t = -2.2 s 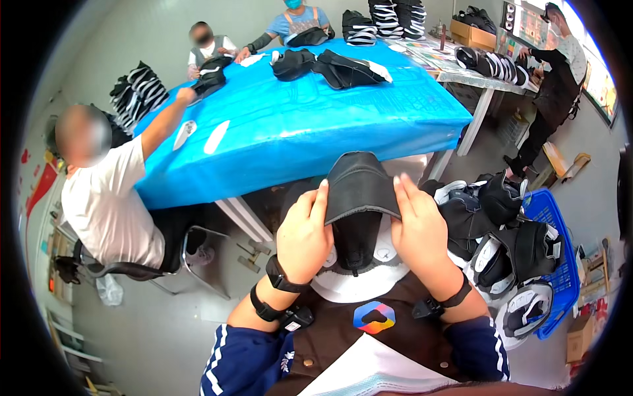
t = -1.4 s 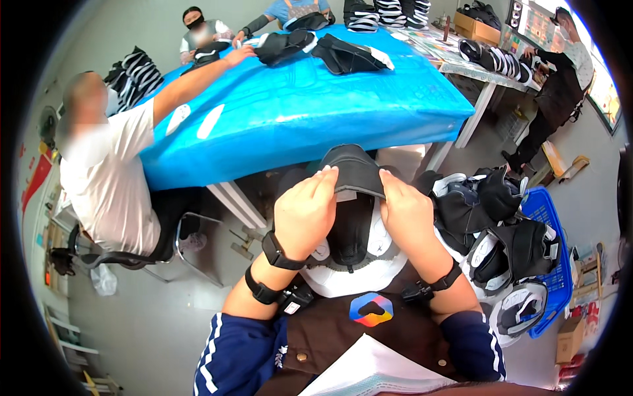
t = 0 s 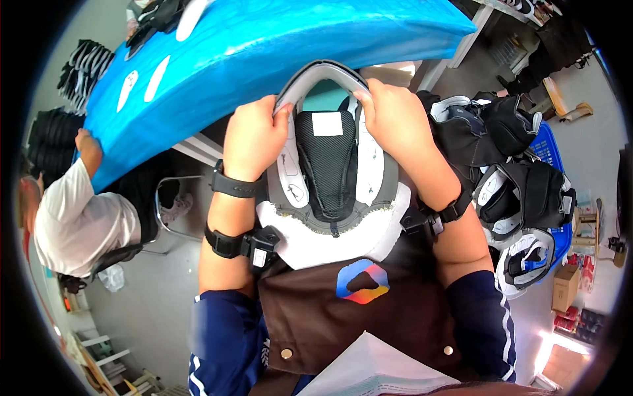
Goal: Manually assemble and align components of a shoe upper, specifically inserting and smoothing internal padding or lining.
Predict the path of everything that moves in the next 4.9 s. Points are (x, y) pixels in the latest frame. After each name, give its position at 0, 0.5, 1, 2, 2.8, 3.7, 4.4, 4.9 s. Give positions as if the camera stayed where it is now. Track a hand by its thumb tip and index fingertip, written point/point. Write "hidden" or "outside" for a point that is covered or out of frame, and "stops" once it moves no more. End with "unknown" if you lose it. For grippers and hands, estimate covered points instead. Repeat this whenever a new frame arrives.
black shoe upper with white lining: (329, 168) (340, 183) (344, 178) (349, 175) (355, 163) hidden (558, 175) (564, 186)
left hand: (288, 104)/(273, 117) (326, 132)/(314, 141) (236, 60)/(225, 41) (323, 114)/(322, 103) (303, 116)/(300, 92) (328, 150)/(334, 149) stops
right hand: (359, 92)/(372, 97) (351, 127)/(362, 134) (378, 133)/(384, 131) (392, 128)/(390, 116) (382, 186)/(378, 157) unknown

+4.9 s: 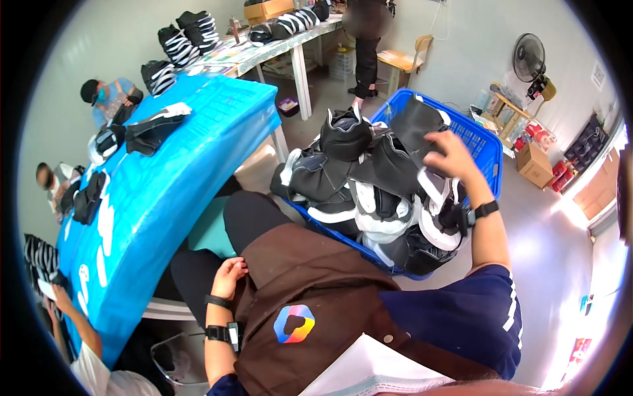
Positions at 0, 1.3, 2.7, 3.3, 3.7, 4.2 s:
black shoe upper with white lining: (155, 130) (155, 130) (155, 130) (148, 174) (230, 264) (226, 273)
white curved heel insert: (101, 266) (101, 266) (118, 332) (115, 308) (180, 282) (181, 266)
left hand: (238, 261)/(242, 258) (235, 258)/(235, 251) (131, 347)/(130, 351) (138, 332)/(135, 326) (191, 294)/(196, 290) (175, 291)/(176, 284)
right hand: (432, 152)/(430, 131) (462, 105)/(475, 96) (184, 124)/(179, 109) (190, 170)/(180, 158) (249, 325)/(243, 316) (241, 263)/(224, 234)

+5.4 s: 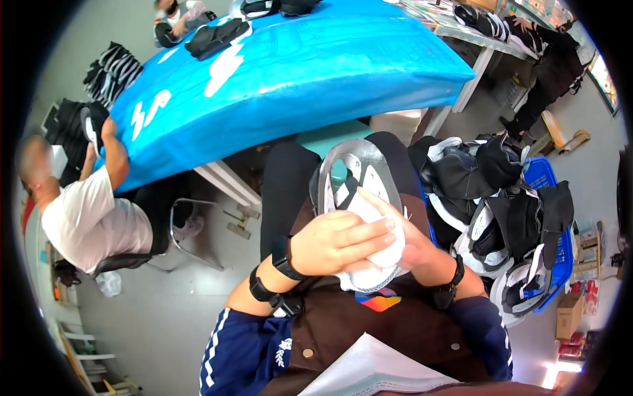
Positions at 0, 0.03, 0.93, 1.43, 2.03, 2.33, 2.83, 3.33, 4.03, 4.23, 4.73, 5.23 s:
black shoe upper with white lining: (360, 203) (360, 203) (360, 203) (360, 203) (360, 203) (360, 203) (360, 203) (360, 203) (362, 245) (361, 250) (353, 241) (358, 241)
white curved heel insert: (379, 230) (378, 228) (357, 208) (358, 214) (353, 226) (352, 229) (362, 231) (356, 219) (353, 144) (359, 162) (363, 152) (352, 170)
left hand: (368, 254)/(384, 235) (372, 260)/(387, 239) (360, 224)/(348, 190) (359, 215)/(348, 200) (354, 228)/(341, 213) (357, 236)/(340, 216) (355, 241)/(350, 227) (329, 219)/(344, 223) (312, 240)/(313, 195) (314, 256)/(310, 212) (305, 236)/(300, 198) (325, 174)/(321, 148)
right hand: (413, 236)/(361, 194) (415, 249)/(362, 193) (372, 223)/(375, 189) (378, 219)/(374, 195) (380, 225)/(375, 206) (381, 227)/(375, 214) (394, 222)/(387, 213) (379, 223)/(371, 220) (393, 177)/(387, 192) (400, 188)/(394, 205) (401, 177)/(389, 192) (389, 177)/(391, 194)

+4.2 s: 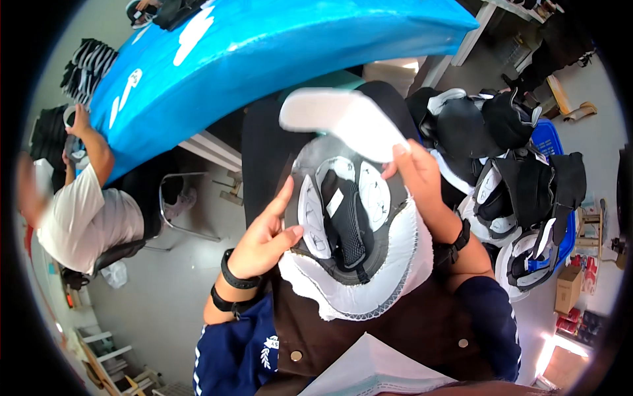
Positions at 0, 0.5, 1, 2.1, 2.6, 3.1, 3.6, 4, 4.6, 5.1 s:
black shoe upper with white lining: (351, 223) (340, 210) (345, 212) (347, 228) (345, 229) (345, 233) (342, 224) (336, 200) (371, 224) (336, 191)
white curved heel insert: (344, 117) (349, 105) (336, 127) (342, 162) (342, 152) (340, 158) (420, 100) (420, 61) (509, 10) (344, 6)
left hand: (298, 229)/(291, 178) (287, 207)/(280, 163) (303, 134)/(296, 104) (308, 185)/(301, 182) (308, 179)/(297, 179) (309, 182)/(296, 183) (301, 170)/(270, 132) (275, 177)/(285, 139) (262, 189)/(238, 54) (266, 56)/(296, 73)
right hand: (395, 146)/(389, 166) (396, 133)/(383, 150) (382, 133)/(385, 152) (374, 175)/(385, 177) (377, 168)/(389, 170) (376, 176)/(387, 178) (436, 121)/(421, 132) (415, 116)/(390, 108) (479, 63)/(441, 37) (390, 49)/(365, 52)

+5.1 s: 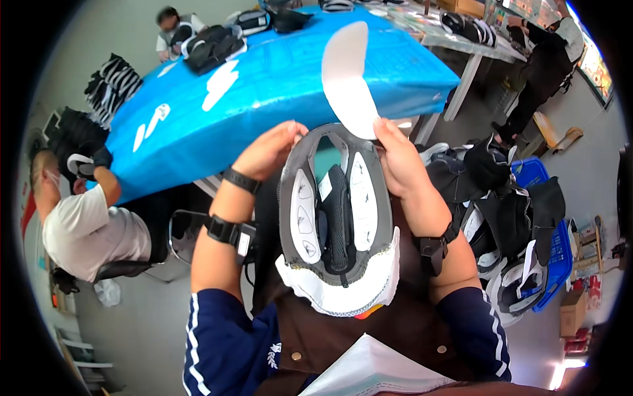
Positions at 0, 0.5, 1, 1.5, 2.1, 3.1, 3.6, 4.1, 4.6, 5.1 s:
black shoe upper with white lining: (336, 220) (334, 226) (335, 232) (336, 233) (335, 240) (339, 252) (344, 264) stops
white curved heel insert: (346, 79) (341, 115) (337, 121) (349, 131) (329, 139) (333, 174) (333, 204) stops
left hand: (287, 116)/(308, 131) (323, 145)/(320, 147) (330, 170)/(325, 156) (306, 195)/(299, 172) (291, 201)/(293, 174) (297, 201)/(296, 202) (309, 223)/(299, 221) stops
right hand: (379, 114)/(361, 116) (361, 129)/(354, 137) (359, 141)/(357, 147) (370, 155)/(358, 162) (379, 160)/(372, 168) (369, 180)/(378, 185) (360, 212)/(371, 208) (364, 215)/(372, 211) stops

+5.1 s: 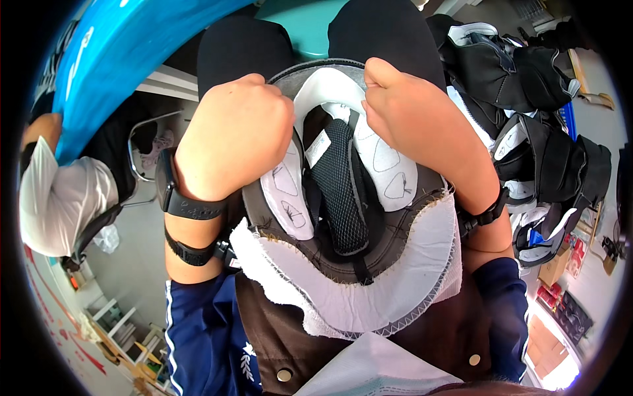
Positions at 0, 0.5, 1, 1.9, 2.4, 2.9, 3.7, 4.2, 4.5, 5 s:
black shoe upper with white lining: (346, 200) (348, 194) (344, 195) (329, 198) (327, 201) (333, 199) (333, 199) (330, 201) (333, 201) (354, 173)
white curved heel insert: (329, 85) (327, 79) (327, 77) (326, 86) (329, 89) (327, 85) (336, 83) (313, 93) (319, 95) (326, 75)
left hand: (284, 117)/(266, 121) (283, 104)/(268, 109) (284, 105)/(270, 107) (293, 115)/(287, 73) (292, 116)/(287, 83) (288, 98)/(281, 92) (303, 76)/(313, 58) (294, 90)/(311, 76) (294, 91)/(311, 78) (295, 73)/(302, 57)
right hand: (374, 105)/(387, 106) (367, 94)/(382, 92) (362, 75)/(384, 69) (332, 68)/(332, 54) (334, 71)/(333, 61) (332, 68)/(330, 58) (368, 66)/(361, 75) (358, 118)/(351, 100) (358, 112)/(353, 102) (384, 93)/(361, 41)

